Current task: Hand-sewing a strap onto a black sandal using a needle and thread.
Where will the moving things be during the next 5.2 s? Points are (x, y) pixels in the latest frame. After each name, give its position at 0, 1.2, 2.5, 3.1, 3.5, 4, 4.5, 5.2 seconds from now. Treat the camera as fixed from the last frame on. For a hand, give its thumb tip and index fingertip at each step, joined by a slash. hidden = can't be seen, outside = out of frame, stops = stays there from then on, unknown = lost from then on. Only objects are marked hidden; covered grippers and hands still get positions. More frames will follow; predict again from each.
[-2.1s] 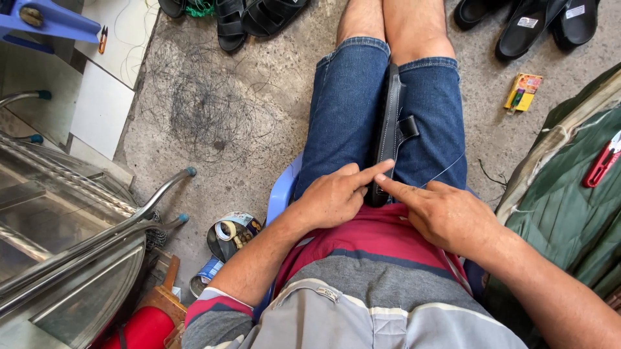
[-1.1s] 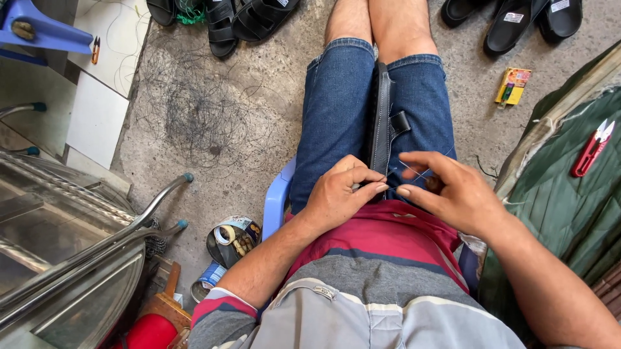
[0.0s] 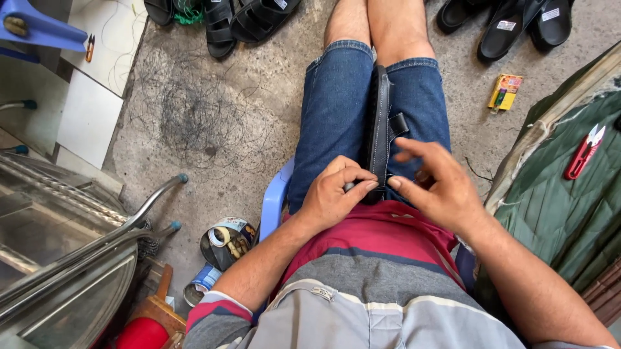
metal sewing needle: hidden (544, 117) (388, 185) (391, 178) (392, 173) (405, 174) (375, 178) hidden
thin white thread: (381, 185) (415, 167) (384, 189) (360, 188) stops
left hand: (373, 183)/(373, 177) (365, 203)/(372, 199) (367, 202)/(368, 191) (325, 202)/(344, 208) (356, 192)/(363, 172) (289, 161)/(292, 169) (370, 201)/(367, 149) (370, 200)/(369, 150)
right hand: (393, 183)/(396, 143) (482, 135)/(469, 125) (392, 195)/(395, 189) (383, 174)/(382, 167) (382, 174)/(383, 170) (427, 199)/(404, 177) (403, 185)/(380, 178) (405, 191)/(382, 181)

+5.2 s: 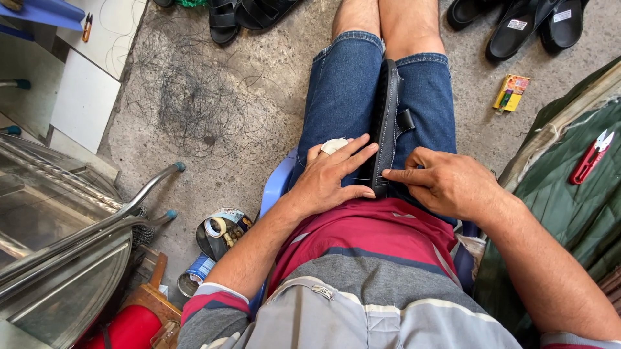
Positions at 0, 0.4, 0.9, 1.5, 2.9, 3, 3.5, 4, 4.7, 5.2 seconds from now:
metal sewing needle: hidden hidden hidden (379, 171) (419, 163) (416, 163) (402, 171) (390, 177) (410, 168) (405, 159)
thin white thread: (363, 179) (362, 178) (366, 174) (359, 185) (413, 174) (415, 173) (400, 179) (387, 184) (386, 176) (371, 177)
left hand: (373, 196)/(375, 144) (376, 193)/(378, 142) (385, 193)/(386, 139) (337, 194)/(342, 189) (374, 181)/(396, 158) (392, 189)/(401, 159) (379, 167)/(383, 162) (376, 191)/(381, 187) (354, 181)/(361, 172) (363, 185)/(371, 167)
right hand: (409, 189)/(386, 177) (404, 193)/(384, 177) (397, 179)/(393, 176) (402, 182)/(389, 166) (453, 181)/(437, 137) (450, 183)/(434, 139) (396, 175)/(394, 182) (393, 190)/(400, 183) (412, 176)/(408, 162) (392, 159)/(391, 152)

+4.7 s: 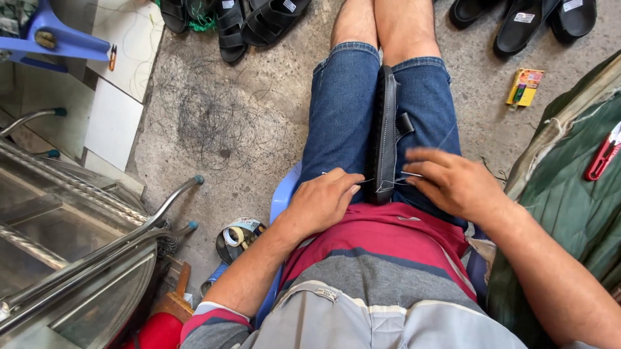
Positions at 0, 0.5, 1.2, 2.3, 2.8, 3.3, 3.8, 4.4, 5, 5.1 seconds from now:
metal sewing needle: (410, 174) (405, 164) (417, 172) hidden hidden hidden (381, 175) (376, 176) (397, 176) (402, 175)
thin white thread: (386, 182) (368, 184) (381, 181) (309, 166) (307, 166) (311, 166) (369, 182) (371, 180) (391, 176) (395, 175)
left hand: (355, 188)/(362, 179) (360, 192)/(368, 174) (336, 181)/(350, 174) (375, 192)/(377, 148) (380, 189)/(380, 148) (387, 190)/(386, 146) (356, 187)/(358, 181) (362, 177)/(362, 160) (366, 187)/(389, 144) (368, 186)/(393, 153)
right hand: (413, 181)/(408, 167) (391, 165)/(390, 159) (415, 190)/(408, 169) (411, 185)/(387, 177) (410, 191)/(388, 178) (403, 182)/(393, 180) (401, 184)/(389, 171) (399, 186)/(385, 169) (421, 190)/(394, 157) (435, 187)/(406, 154)

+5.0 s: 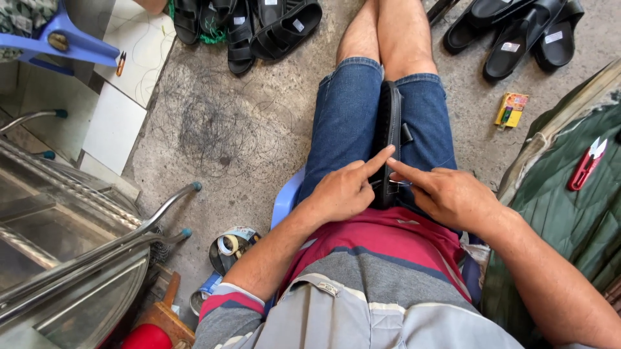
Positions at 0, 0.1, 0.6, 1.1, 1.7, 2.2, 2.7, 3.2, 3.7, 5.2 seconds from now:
black sandal with white stitching: (388, 142) (386, 147) (390, 144) (386, 138) (369, 148) (388, 146) (389, 133) (388, 132) (388, 129) (386, 134)
metal sewing needle: (396, 181) (401, 180) (426, 172) (420, 176) hidden hidden (406, 176) (396, 181) hidden hidden
thin white thread: (391, 181) (394, 180) (413, 177) (416, 179) hidden hidden (436, 157) (443, 156) (417, 145) (440, 131)
left hand: (368, 189)/(390, 150) (370, 189)/(393, 159) (403, 202)/(397, 156) (395, 183)/(400, 175) (366, 180)/(371, 173) (380, 194)/(386, 189) (384, 187)/(389, 183) (381, 187)/(384, 182) (362, 175)/(373, 165) (363, 181)/(373, 158)
right hand: (418, 194)/(394, 163) (432, 192)/(405, 161) (448, 188)/(427, 150) (435, 193)/(421, 151) (387, 182)/(382, 186) (403, 185)/(422, 197) (407, 180)/(407, 175) (392, 193)/(406, 192) (519, 99)/(509, 99) (388, 159)/(388, 155)

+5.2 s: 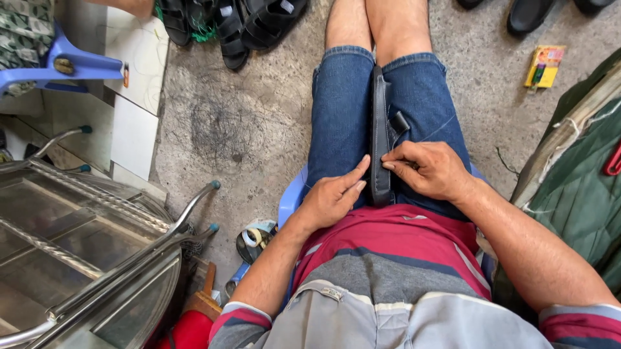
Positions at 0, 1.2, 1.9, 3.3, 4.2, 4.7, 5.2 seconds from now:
black sandal with white stitching: (380, 136) (381, 159) (370, 161) (378, 157) (391, 144) (389, 129) (401, 122)
thin white thread: (439, 129) (450, 184) (440, 173) (462, 211) (376, 200) (342, 195) (312, 188)
left hand: (361, 187)/(369, 163) (377, 231)/(367, 175) (373, 235)/(358, 179) (381, 246)/(359, 188) (393, 214)/(378, 160) (287, 191)/(295, 204) (398, 209)/(380, 155)
right hand: (384, 164)/(384, 160) (381, 212)/(394, 170) (377, 208)/(385, 166) (385, 226)/(394, 177) (395, 200)/(409, 153) (422, 218)/(415, 202) (449, 216)/(417, 187)

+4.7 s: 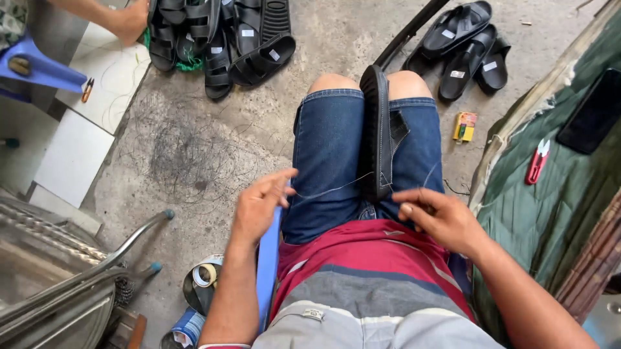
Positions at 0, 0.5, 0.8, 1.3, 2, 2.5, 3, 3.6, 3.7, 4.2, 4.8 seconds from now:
black sandal with white stitching: (377, 134) (387, 128) (384, 126) (382, 127) (381, 127) (384, 128) (389, 122) (388, 127) (385, 125) stops
metal sewing needle: hidden (404, 174) (382, 171) (384, 171) hidden hidden hidden (381, 167) (380, 166) (379, 166) (413, 160)
thin white thread: (338, 187) (315, 174) (309, 170) (309, 170) (308, 171) (305, 176) (302, 176) (363, 179) (371, 174) (373, 179) (415, 175)
left hand: (289, 180)/(294, 195) (390, 194)/(379, 143) (381, 191)/(376, 146) (381, 190)/(377, 147) (380, 192)/(376, 149) (382, 196)/(380, 141) (388, 195)/(386, 138) (339, 200)/(343, 202) (353, 193)/(357, 192) (374, 180)/(375, 157) (392, 179)/(395, 147)
right hand: (406, 208)/(398, 196) (436, 189)/(408, 169) (409, 176)/(385, 168) (411, 176)/(387, 165) (411, 179)/(387, 167) (405, 184)/(388, 169) (398, 173)/(390, 168) (403, 173)/(390, 161) (403, 174)/(388, 158) (402, 175)/(390, 155) (447, 172)/(428, 135)

